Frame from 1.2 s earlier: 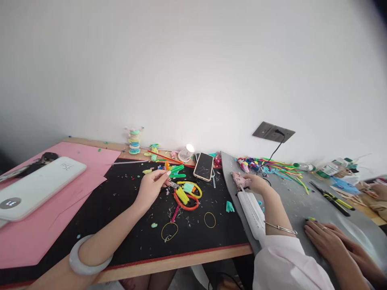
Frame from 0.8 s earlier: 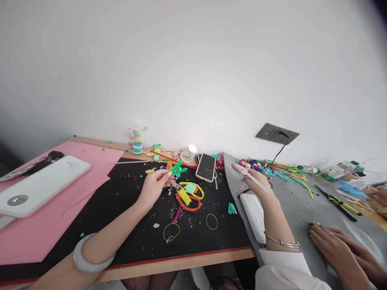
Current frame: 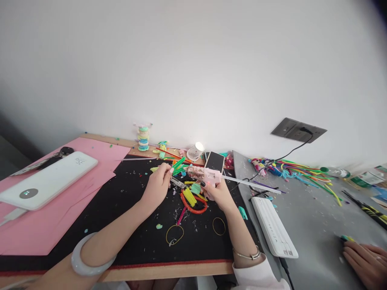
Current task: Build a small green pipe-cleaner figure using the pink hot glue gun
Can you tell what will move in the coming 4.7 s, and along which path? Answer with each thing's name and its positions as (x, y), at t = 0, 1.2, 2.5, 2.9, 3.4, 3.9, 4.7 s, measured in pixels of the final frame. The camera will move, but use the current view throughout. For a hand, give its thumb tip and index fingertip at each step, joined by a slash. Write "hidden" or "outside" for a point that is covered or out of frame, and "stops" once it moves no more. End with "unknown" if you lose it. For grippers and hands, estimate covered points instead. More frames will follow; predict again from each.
right hand: (202, 182)/(199, 179) (198, 184)/(198, 193) (202, 182)/(201, 190) (202, 181)/(201, 189) (203, 181)/(204, 191) stops

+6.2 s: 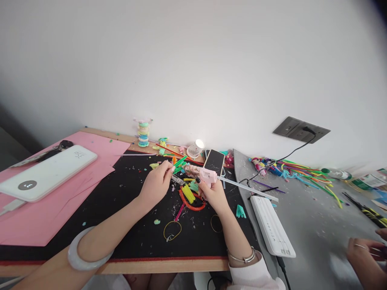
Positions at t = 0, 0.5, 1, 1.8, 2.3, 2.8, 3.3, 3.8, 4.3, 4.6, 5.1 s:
green pipe-cleaner figure: (180, 165) (180, 165) (179, 165) (178, 165) (179, 165) (183, 166) (192, 173) (187, 184) stops
pink hot glue gun: (204, 174) (201, 177) (203, 176) (229, 166) (235, 173) (237, 178) stops
left hand: (173, 168)/(171, 176) (173, 169)/(171, 176) (173, 169)/(170, 176) (173, 167)/(170, 175) (174, 168)/(171, 175) (177, 168)/(176, 175) (186, 178)/(185, 185) (186, 177)/(181, 186) stops
right hand: (199, 181)/(198, 189) (197, 182)/(191, 174) (197, 181)/(193, 172) (226, 173)/(228, 170) (239, 185)/(241, 175) (213, 173)/(209, 173) (196, 177)/(194, 185) (192, 184)/(192, 193) stops

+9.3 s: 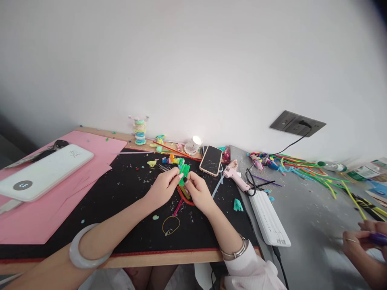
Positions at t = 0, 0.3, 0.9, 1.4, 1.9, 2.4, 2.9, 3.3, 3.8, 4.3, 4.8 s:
green pipe-cleaner figure: (184, 174) (184, 174) (184, 175) (184, 181) (183, 184) (183, 185) (183, 186) (182, 186) (181, 175) stops
left hand: (182, 175)/(175, 183) (181, 175)/(175, 183) (182, 175)/(174, 182) (183, 175)/(174, 183) (184, 176)/(176, 184) (184, 178)/(176, 186) (185, 178)/(176, 186) (184, 178)/(176, 186) (179, 171)/(173, 179) (180, 170)/(181, 170) (179, 170)/(179, 169)
right hand: (185, 181)/(189, 186) (185, 181)/(189, 187) (187, 180)/(190, 186) (187, 178)/(191, 187) (187, 179)/(191, 187) (187, 181)/(191, 189) (187, 181)/(191, 189) (187, 181)/(191, 189) (186, 179)/(189, 184) (193, 177)/(192, 178) (189, 180)/(190, 182)

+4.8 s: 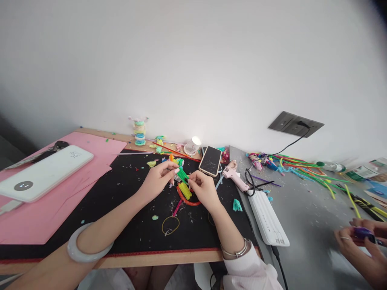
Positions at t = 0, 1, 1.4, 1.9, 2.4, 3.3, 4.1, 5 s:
green pipe-cleaner figure: (182, 173) (189, 184) (183, 169) (181, 165) (178, 162) stops
pink hot glue gun: (232, 172) (232, 172) (232, 172) (231, 170) (235, 165) (200, 172) (202, 171) (205, 168)
left hand: (179, 170)/(178, 170) (185, 182)/(181, 184) (177, 168)/(174, 170) (177, 167)/(173, 169) (174, 166)/(171, 167) (176, 169)/(172, 171) stops
right hand: (189, 180)/(189, 182) (199, 172)/(201, 177) (230, 168)/(230, 165) (232, 180)/(239, 172) (233, 173)/(241, 168) (197, 181)/(190, 176) (198, 179)/(194, 179) (201, 176)/(206, 186)

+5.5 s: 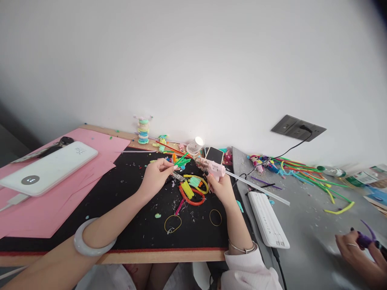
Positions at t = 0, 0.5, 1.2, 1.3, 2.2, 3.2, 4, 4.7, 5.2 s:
green pipe-cleaner figure: (181, 162) (182, 162) (181, 161) (181, 162) (181, 162) (181, 160) (184, 163) (193, 173) (190, 179)
pink hot glue gun: (213, 168) (205, 171) (207, 169) (207, 169) (205, 170) (224, 165) hidden (238, 174) (238, 174)
left hand: (178, 166)/(174, 169) (179, 167)/(174, 170) (179, 167)/(174, 170) (180, 167)/(174, 170) (179, 167)/(174, 170) (177, 166)/(173, 169) (181, 166)/(176, 169) (189, 178)/(184, 180) (188, 175)/(182, 186)
right hand: (208, 175)/(210, 184) (201, 179)/(197, 174) (203, 177)/(200, 179) unknown

